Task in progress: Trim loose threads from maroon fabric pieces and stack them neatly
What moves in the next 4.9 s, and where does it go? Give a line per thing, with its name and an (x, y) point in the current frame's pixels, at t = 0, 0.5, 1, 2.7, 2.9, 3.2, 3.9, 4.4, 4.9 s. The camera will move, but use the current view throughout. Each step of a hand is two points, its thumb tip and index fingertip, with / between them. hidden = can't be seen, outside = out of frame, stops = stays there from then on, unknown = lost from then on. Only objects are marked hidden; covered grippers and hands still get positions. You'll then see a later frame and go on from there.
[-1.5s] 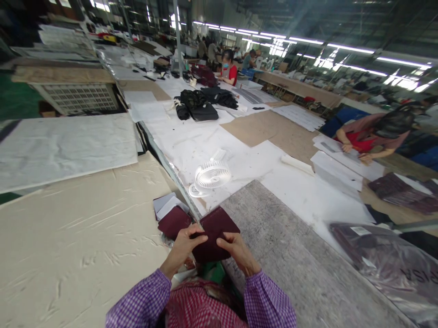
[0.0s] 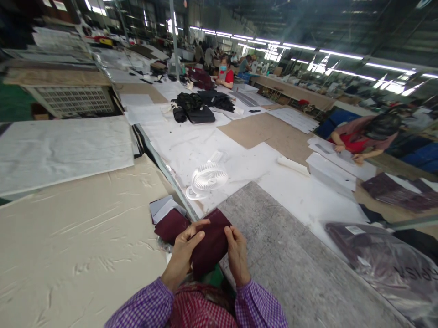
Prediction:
maroon fabric piece: (209, 249) (204, 248) (235, 234) (212, 221) (211, 223) (209, 226) stops
maroon fabric piece: (207, 253) (204, 255) (183, 263) (194, 267) (193, 267) (192, 268) (189, 270) (195, 272) (195, 271)
left hand: (205, 232)/(202, 238) (199, 227)/(195, 237) (182, 221)/(179, 235) (206, 230)/(204, 239) (205, 231)/(203, 240) unknown
right hand: (226, 227)/(224, 237) (225, 228)/(221, 234) (246, 218)/(243, 225) (221, 215)/(223, 218) (222, 215)/(224, 214) (214, 221)/(210, 221) (227, 235)/(222, 233) (224, 224)/(223, 218) (225, 223)/(223, 219)

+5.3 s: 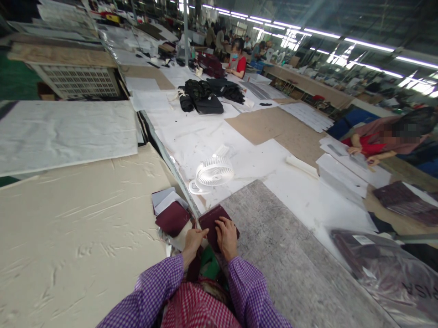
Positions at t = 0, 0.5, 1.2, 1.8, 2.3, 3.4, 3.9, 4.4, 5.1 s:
maroon fabric piece: (194, 266) (192, 266) (192, 262) (204, 257) (219, 238) (218, 231) (218, 231) (219, 231) (220, 228)
left hand: (208, 229)/(205, 238) (208, 229)/(205, 238) (201, 222)/(201, 234) (204, 216)/(209, 224) (212, 233)/(207, 236) (208, 227)/(203, 234) (208, 228)/(205, 235) (208, 229)/(204, 235) (207, 230)/(218, 224)
right hand: (219, 226)/(215, 222) (210, 234)/(213, 219) (214, 258)/(214, 239) (211, 248)/(207, 241) (230, 229)/(228, 227) (227, 218)/(229, 222) (228, 218)/(229, 222) (228, 219)/(229, 222) (242, 219)/(245, 215)

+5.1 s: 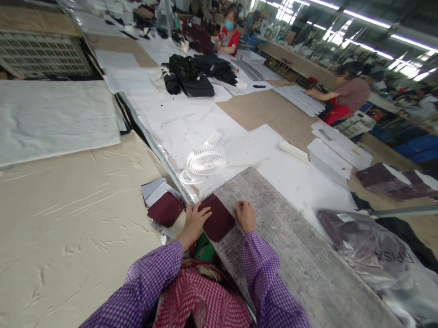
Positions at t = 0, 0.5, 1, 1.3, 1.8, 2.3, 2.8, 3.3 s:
left hand: (202, 219)/(212, 213) (196, 215)/(201, 205) (157, 212)/(154, 204) (157, 215)/(160, 206) (160, 216)/(159, 208) (158, 217)/(161, 208) (162, 215)/(166, 208) (173, 223)/(173, 217)
right hand: (236, 206)/(239, 202) (206, 218)/(213, 205) stops

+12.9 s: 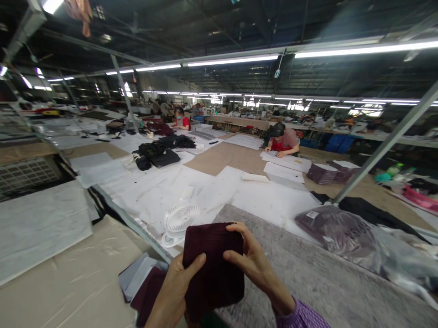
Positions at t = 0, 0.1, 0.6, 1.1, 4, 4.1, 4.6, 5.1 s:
small bunch of maroon fabric pieces: (214, 269) (212, 270) (200, 273) (190, 282) hidden hidden hidden (201, 276)
left hand: (208, 252)/(210, 244) (207, 254)/(210, 246) (193, 256)/(197, 250) (162, 266)/(182, 258) unknown
right hand: (224, 254)/(227, 230) (224, 255)/(225, 232) (217, 263)/(211, 238) (205, 276)/(199, 276) unknown

